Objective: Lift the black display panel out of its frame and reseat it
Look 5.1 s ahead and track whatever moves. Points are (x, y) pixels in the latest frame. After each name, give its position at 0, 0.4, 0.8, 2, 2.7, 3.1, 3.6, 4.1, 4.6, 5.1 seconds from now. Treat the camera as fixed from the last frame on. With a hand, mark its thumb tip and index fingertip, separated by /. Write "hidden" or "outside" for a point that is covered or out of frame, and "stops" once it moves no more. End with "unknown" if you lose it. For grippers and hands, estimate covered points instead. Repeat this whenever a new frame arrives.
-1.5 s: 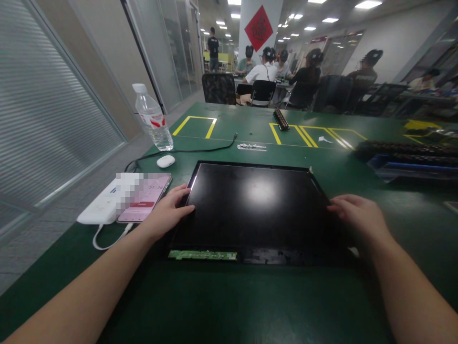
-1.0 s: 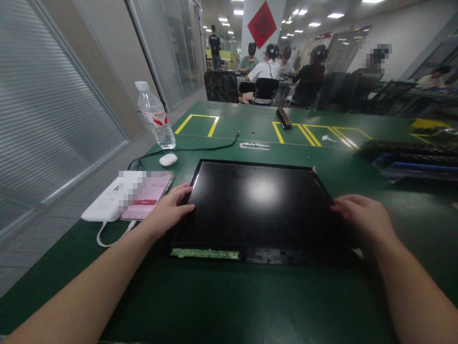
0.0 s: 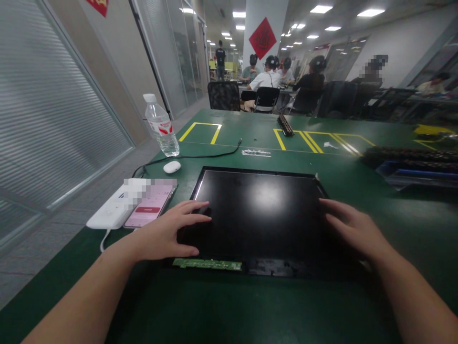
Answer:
left hand: (196, 250)/(212, 221) (194, 252)/(215, 224) (195, 250)/(215, 230) (189, 216)/(199, 205) (188, 211)/(198, 197) (190, 210)/(200, 194) (195, 206)/(195, 190) (201, 209)/(197, 190) (203, 211)/(201, 193) (203, 210)/(204, 193)
right hand: (328, 214)/(320, 202) (326, 216)/(317, 207) (325, 216)/(317, 208) (335, 216)/(331, 215) (340, 217)/(332, 214) stops

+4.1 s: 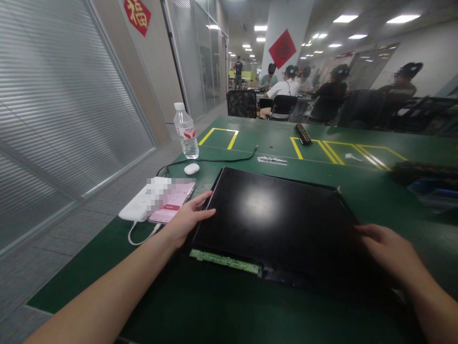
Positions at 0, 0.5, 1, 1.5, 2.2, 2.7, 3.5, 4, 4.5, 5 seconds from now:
black display panel: (282, 214) (282, 214) (281, 214) (282, 213) (284, 210) (294, 207) (411, 206) (407, 207) (404, 209) (397, 206)
left hand: (218, 211)/(214, 192) (220, 213)/(218, 196) (221, 212)/(222, 196) (220, 213)/(218, 188) (218, 208)/(215, 178) (213, 203)/(214, 179) (209, 217)/(223, 206) (210, 216)/(224, 212) (215, 219)/(225, 214) (217, 219)/(227, 213)

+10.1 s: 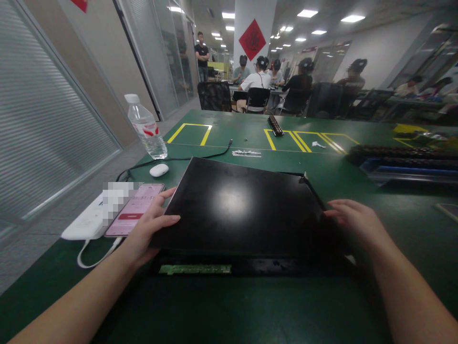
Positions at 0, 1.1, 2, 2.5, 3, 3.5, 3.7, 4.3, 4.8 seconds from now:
left hand: (186, 215)/(181, 188) (190, 217)/(185, 191) (187, 210)/(184, 191) (188, 210)/(185, 198) (189, 216)/(187, 206) (187, 218)/(187, 206) (188, 218)/(187, 206) (189, 217)/(188, 204) (186, 246)/(198, 214)

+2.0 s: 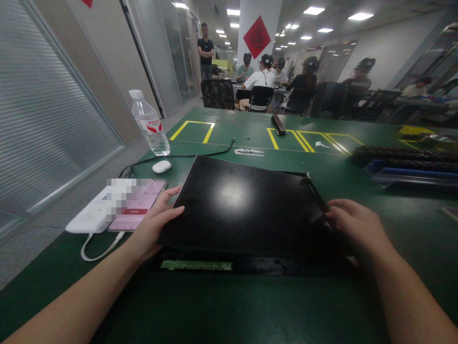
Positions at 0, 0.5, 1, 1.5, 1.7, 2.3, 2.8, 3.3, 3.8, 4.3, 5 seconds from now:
left hand: (189, 207)/(186, 187) (190, 206)/(187, 195) (191, 213)/(188, 202) (189, 215)/(189, 203) (189, 215)/(189, 203) (190, 214)/(190, 201) (188, 242)/(200, 211) (183, 252)/(204, 221) (182, 252)/(206, 225) (185, 216)/(188, 205) (178, 214)/(190, 202)

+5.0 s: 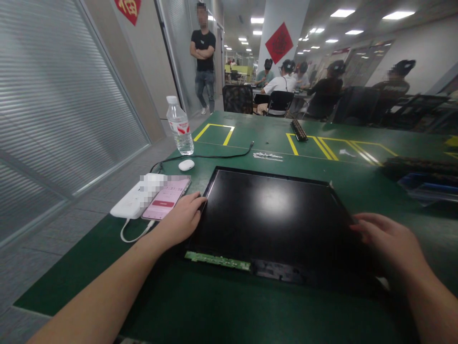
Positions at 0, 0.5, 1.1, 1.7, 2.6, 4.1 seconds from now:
black display panel: (276, 213) (276, 213) (276, 210) (275, 210) (274, 208) (272, 202)
left hand: (200, 210)/(210, 200) (199, 209)/(212, 198) (203, 205)/(208, 192) (212, 209)/(207, 190) (213, 210)/(213, 189) (214, 205)/(209, 178)

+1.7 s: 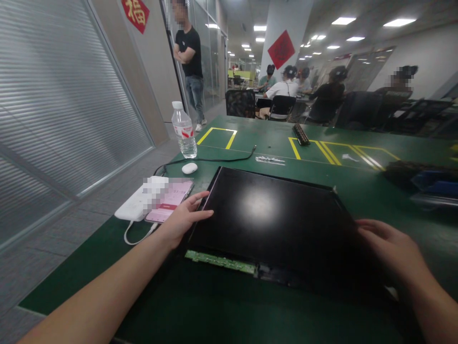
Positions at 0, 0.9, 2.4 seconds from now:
left hand: (215, 212)/(210, 193) (217, 214)/(216, 192) (218, 209)/(212, 182)

